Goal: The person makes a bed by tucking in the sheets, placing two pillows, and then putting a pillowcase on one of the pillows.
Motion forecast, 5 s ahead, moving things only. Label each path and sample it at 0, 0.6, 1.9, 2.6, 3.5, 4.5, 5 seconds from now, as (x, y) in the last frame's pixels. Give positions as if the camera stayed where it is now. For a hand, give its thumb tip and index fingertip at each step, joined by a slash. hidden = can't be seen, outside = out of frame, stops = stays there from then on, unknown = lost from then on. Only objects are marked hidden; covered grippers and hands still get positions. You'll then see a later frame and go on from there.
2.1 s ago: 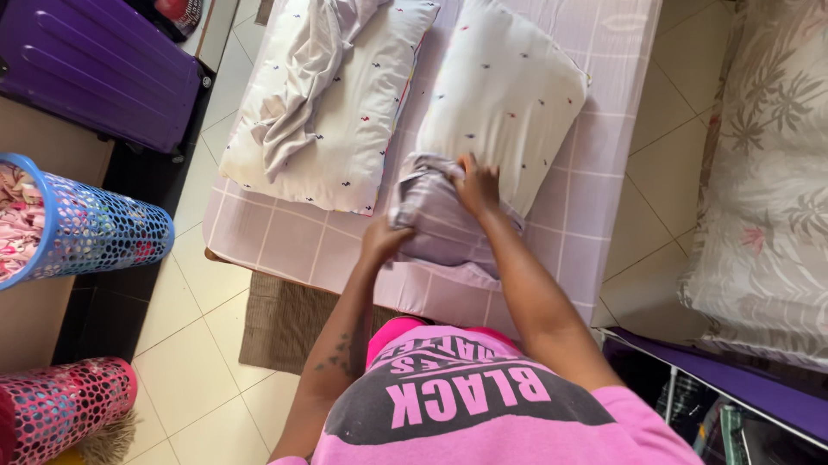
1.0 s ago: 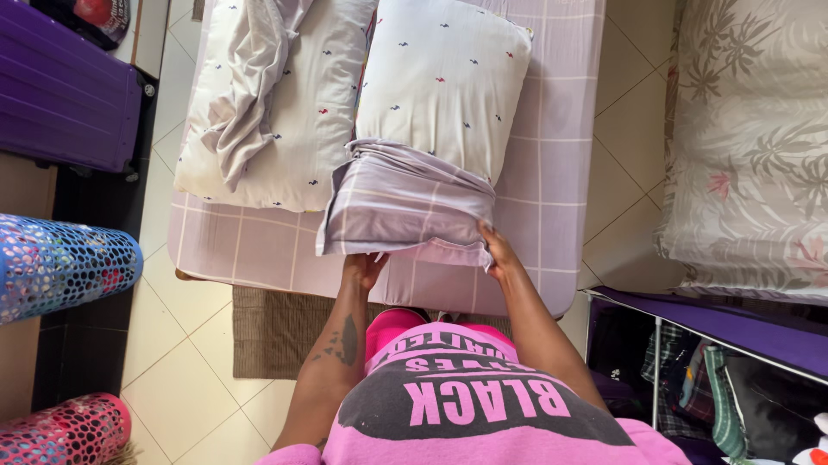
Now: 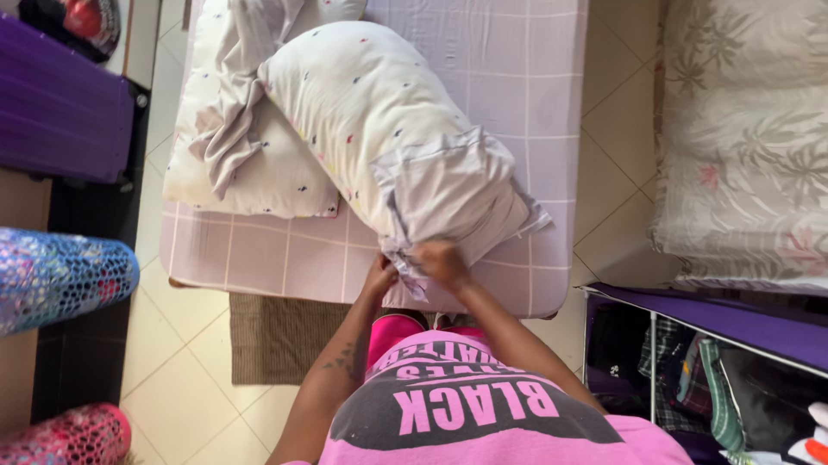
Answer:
white pillow with small colored motifs: (382, 129) (382, 132) (447, 157) (444, 143) (438, 132) (441, 126) (444, 148)
lilac checked pillowcase: (453, 200) (443, 208) (465, 246) (461, 227) (451, 218) (455, 211) (460, 225)
left hand: (400, 262)/(396, 248) (384, 211)/(363, 193) (430, 256)/(425, 242) (419, 211)/(432, 193) (442, 189)/(435, 156) (420, 187)/(411, 160) (421, 256)/(420, 250)
right hand: (418, 254)/(419, 251) (489, 185)/(506, 191) (477, 235)/(486, 189) (473, 191)/(463, 183) (468, 173)/(467, 159) (456, 212)/(474, 180) (460, 262)/(463, 243)

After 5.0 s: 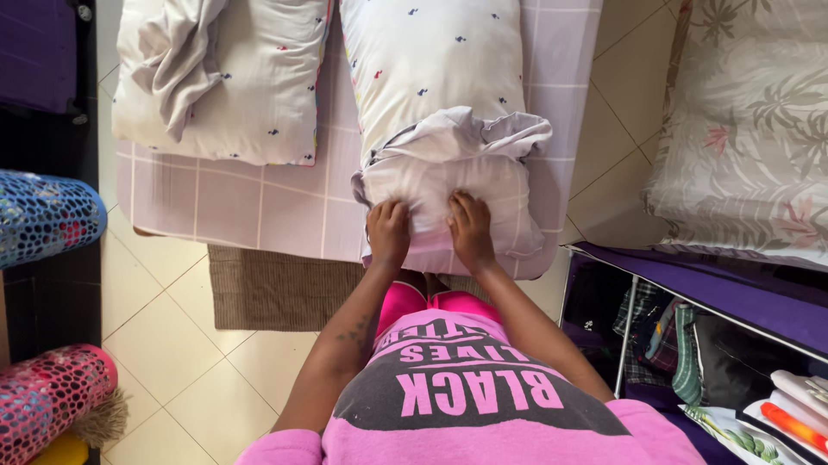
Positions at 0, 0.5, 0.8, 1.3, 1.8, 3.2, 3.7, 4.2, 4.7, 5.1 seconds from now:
white pillow with small colored motifs: (437, 90) (437, 88) (437, 82) (442, 71) (442, 70) (443, 68) (442, 63) (434, 66) stops
lilac checked pillowcase: (450, 181) (452, 181) (449, 174) (452, 162) (452, 167) (450, 178) (450, 177) (453, 171) (452, 170) (454, 180)
left hand: (406, 213)/(405, 206) (403, 195)/(405, 192) (401, 183)/(401, 179) (412, 174)/(410, 164) (419, 150)/(415, 136) (444, 194)/(431, 158) (409, 203)/(402, 176) (366, 226)/(363, 224) (356, 248)/(358, 253) (353, 244)/(353, 247)
right hand: (448, 221)/(452, 201) (441, 206)/(444, 195) (446, 177)/(447, 172) (444, 151)/(445, 136) (483, 143)/(499, 129) (507, 184)/(507, 177) (484, 197)/(501, 182) (407, 245)/(409, 240) (392, 239)/(394, 236) (383, 248)/(383, 253)

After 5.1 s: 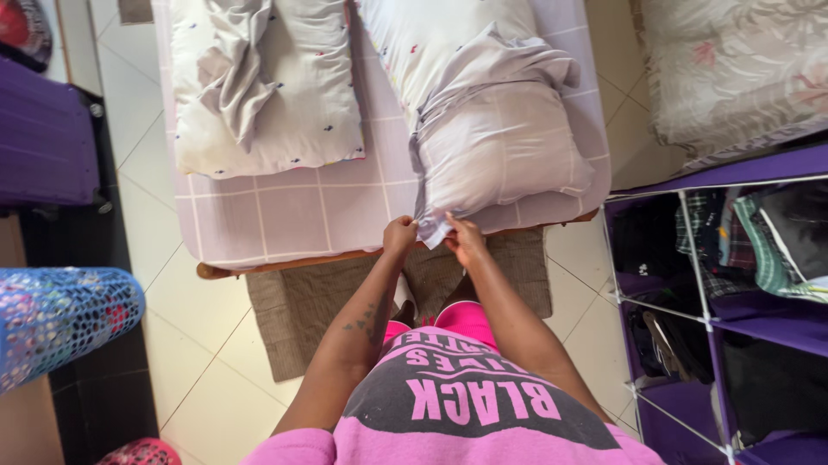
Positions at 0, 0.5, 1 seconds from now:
left hand: (416, 221)/(416, 226) (412, 215)/(402, 211) (433, 202)/(435, 201)

